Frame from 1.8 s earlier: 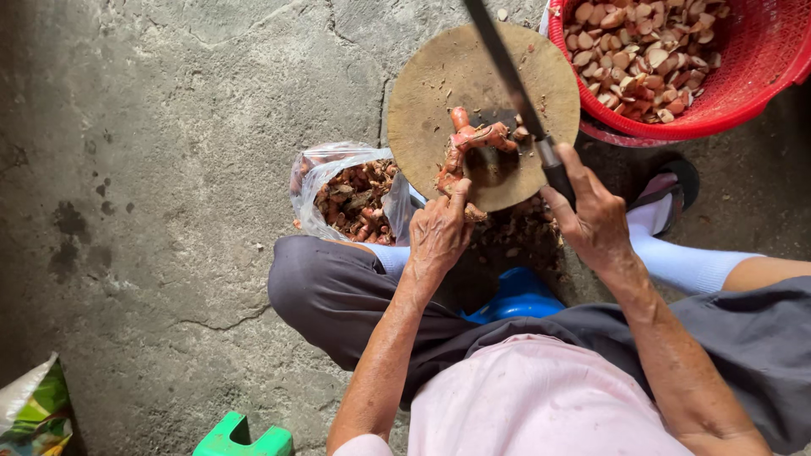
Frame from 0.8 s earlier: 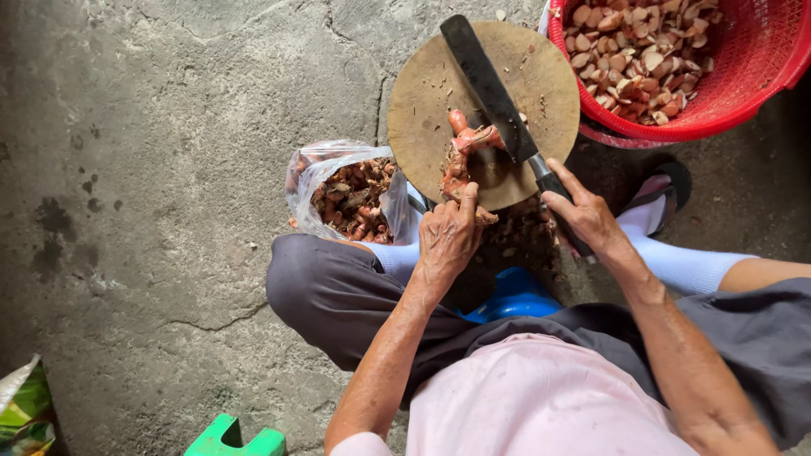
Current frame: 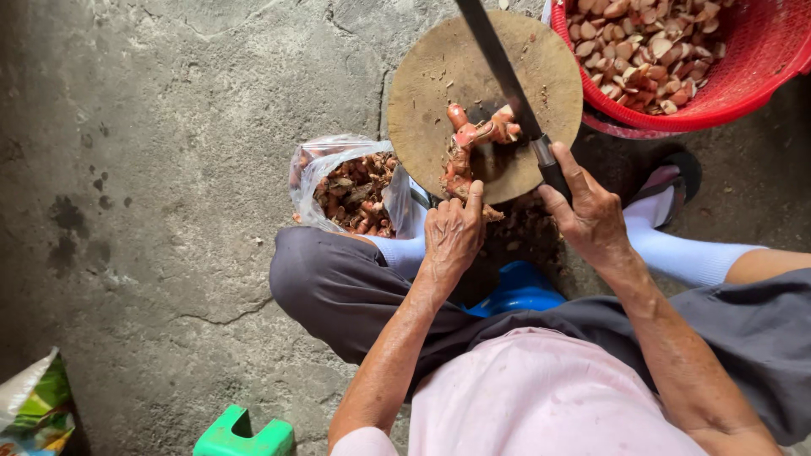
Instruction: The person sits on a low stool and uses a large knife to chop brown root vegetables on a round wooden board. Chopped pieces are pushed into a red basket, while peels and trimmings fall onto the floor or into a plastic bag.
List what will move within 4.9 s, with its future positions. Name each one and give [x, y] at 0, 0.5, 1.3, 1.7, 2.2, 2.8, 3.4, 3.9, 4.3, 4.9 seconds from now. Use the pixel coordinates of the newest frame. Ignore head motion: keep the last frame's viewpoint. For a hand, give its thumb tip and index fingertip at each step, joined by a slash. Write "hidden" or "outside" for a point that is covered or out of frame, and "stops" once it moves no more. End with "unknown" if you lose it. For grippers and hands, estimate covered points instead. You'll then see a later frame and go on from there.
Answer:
large black-handled knife: [514, 94] [524, 89] [482, 121] [534, 83] [488, 117] [483, 129] [594, 73] [514, 119] [514, 101] [507, 110]
knobbly reddish-brown root: [463, 152] [463, 154] [463, 162] [468, 162] [467, 162] [463, 163] [487, 160] [466, 158] [466, 169] [462, 159]
left hand: [476, 212]/[476, 180] [470, 213]/[478, 183] [473, 211]/[480, 184] [477, 214]/[486, 184] [479, 214]/[488, 185] [474, 217]/[483, 188] [487, 222]/[497, 186] [461, 199]/[437, 160] [443, 218]/[435, 169] [437, 206]/[435, 160]
right hand: [544, 196]/[559, 150] [548, 189]/[567, 145] [521, 202]/[528, 160] [555, 191]/[580, 143] [527, 203]/[537, 160] [523, 214]/[530, 173] [617, 176]/[641, 131] [556, 207]/[565, 163] [558, 202]/[568, 159] [546, 192]/[552, 149]

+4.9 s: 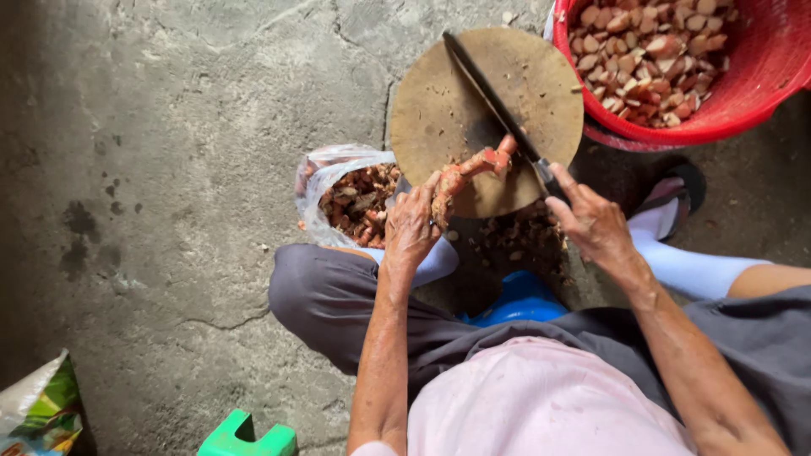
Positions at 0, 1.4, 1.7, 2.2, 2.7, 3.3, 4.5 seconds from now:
large black-handled knife: [508, 123] [526, 95] [504, 120] [504, 113] [498, 118] [502, 129] [491, 128]
left hand: [439, 216]/[437, 171] [459, 204]/[444, 185] [457, 202]/[444, 183] [455, 201]/[441, 185] [456, 199]/[442, 183] [446, 194]/[438, 166] [452, 211]/[438, 175]
right hand: [547, 204]/[553, 162] [559, 202]/[573, 158] [549, 204]/[556, 162] [553, 199]/[559, 154] [551, 207]/[557, 164] [550, 208]/[555, 165] [538, 201]/[543, 158]

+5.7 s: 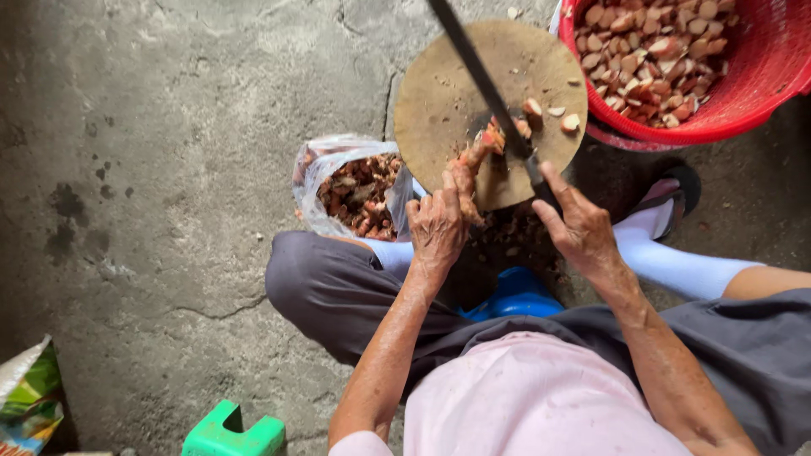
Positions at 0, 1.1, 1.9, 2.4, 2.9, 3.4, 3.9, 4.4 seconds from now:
large black-handled knife: [497, 106] [508, 96] [479, 134] [477, 130] [475, 132] [469, 138] [468, 122] [496, 126]
right hand: [540, 208]/[551, 167] [547, 205]/[560, 163] [520, 216]/[524, 176] [518, 211]/[520, 170] [524, 215]/[530, 175] [521, 216]/[526, 175] [518, 215]/[525, 174] [554, 205]/[555, 168]

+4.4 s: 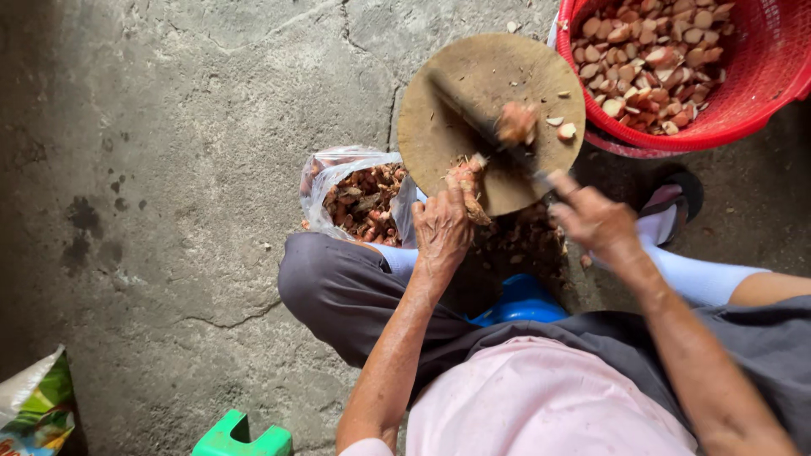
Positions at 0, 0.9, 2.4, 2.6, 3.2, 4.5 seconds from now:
large black-handled knife: [497, 136] [487, 123] [477, 150] [469, 150] [480, 151] [488, 139]
knobbly reddish-brown root: [466, 181] [471, 184] [468, 177] [468, 176] [469, 178] [482, 176]
left hand: [466, 203]/[448, 174] [461, 179]/[472, 191] [461, 168]/[469, 174] [461, 171]/[472, 175] [464, 175]/[472, 173] [485, 183]/[488, 181]
right hand: [556, 212]/[556, 176] [543, 225]/[551, 184] [529, 225]/[529, 186] [530, 229]/[528, 190] [535, 228]/[536, 191] [535, 224]/[541, 185]

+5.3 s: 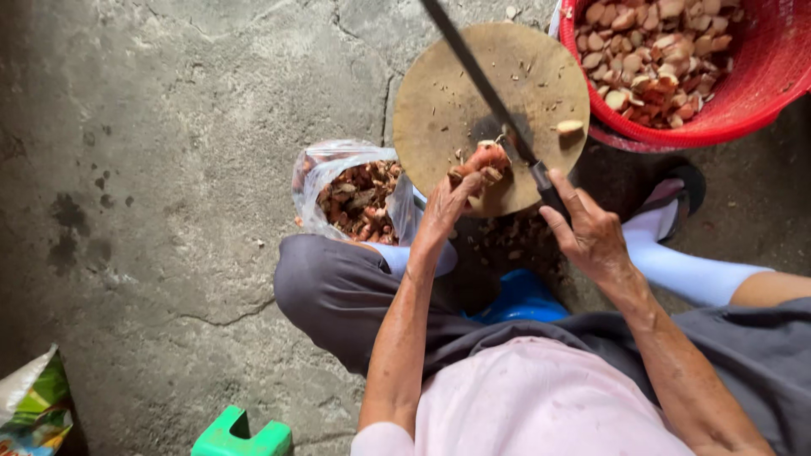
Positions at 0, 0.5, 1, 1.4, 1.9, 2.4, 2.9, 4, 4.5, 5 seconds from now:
large black-handled knife: [495, 104] [497, 125] [492, 126] [481, 134] [503, 101] [486, 111] [491, 105] [484, 130] [484, 145] [475, 123]
left hand: [477, 174]/[485, 168] [475, 169]/[484, 161] [476, 169]/[490, 156] [471, 165]/[489, 153] [480, 173]/[481, 180] [494, 191]/[498, 181] [491, 185]/[479, 178] [487, 189]/[475, 183] [486, 181]/[472, 180] [486, 185]/[478, 186]
right hand: [548, 211]/[558, 171] [542, 215]/[534, 196] [537, 209]/[543, 168] [537, 222]/[539, 183] [545, 207]/[558, 163] [548, 216]/[552, 175] [547, 210]/[554, 167] [543, 224]/[546, 184] [540, 219]/[535, 185] [538, 228]/[545, 186]

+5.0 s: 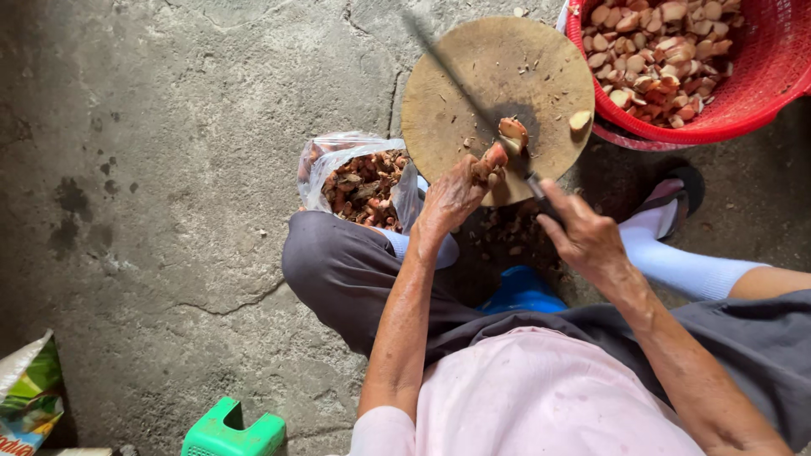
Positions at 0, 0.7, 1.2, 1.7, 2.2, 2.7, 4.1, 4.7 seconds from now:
large black-handled knife: [483, 117] [482, 134] [510, 89] [516, 94] [492, 121] [491, 134] [476, 120] [494, 125]
left hand: [491, 180]/[482, 180] [480, 183]/[472, 171] [481, 173]/[473, 168] [475, 184]/[471, 172] [492, 188]/[482, 176] [474, 198]/[470, 181] [467, 194]/[463, 170] [485, 195]/[485, 154]
right hand: [541, 221]/[549, 179] [533, 215]/[535, 177] [555, 200]/[569, 155] [561, 200]/[574, 159] [542, 209]/[547, 167] [541, 216]/[543, 176] [533, 216]/[538, 177] [534, 207]/[543, 172]

